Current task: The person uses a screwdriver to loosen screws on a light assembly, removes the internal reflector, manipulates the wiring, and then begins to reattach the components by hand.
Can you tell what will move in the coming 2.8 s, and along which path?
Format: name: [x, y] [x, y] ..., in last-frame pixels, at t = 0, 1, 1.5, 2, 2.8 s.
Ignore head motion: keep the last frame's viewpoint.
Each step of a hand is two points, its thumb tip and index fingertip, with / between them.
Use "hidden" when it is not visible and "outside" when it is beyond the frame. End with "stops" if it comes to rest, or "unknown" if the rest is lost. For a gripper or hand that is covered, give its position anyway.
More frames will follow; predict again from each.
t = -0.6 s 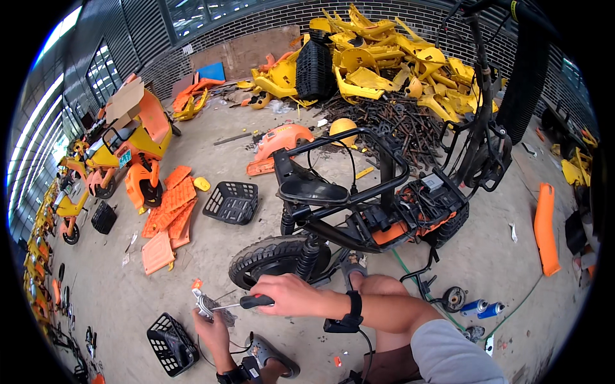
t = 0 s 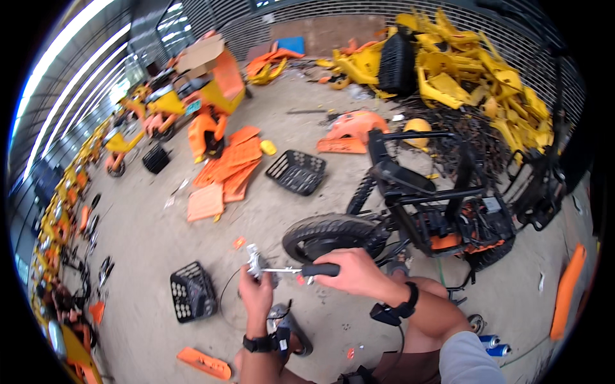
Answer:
silver oval light assembly: [255, 262] [275, 262] [275, 262] [272, 259] [285, 255]
black-handled screwdriver: [306, 271] [323, 236] [314, 255] [314, 248] [319, 240]
left hand: [266, 272]/[258, 270] [270, 264]/[262, 251] [268, 260]/[259, 248] [266, 263]/[255, 248] [280, 260]/[270, 247]
right hand: [318, 277]/[318, 260] [333, 245]/[329, 244] [324, 263]/[324, 257] [326, 257]/[325, 251] [314, 251]/[313, 251]

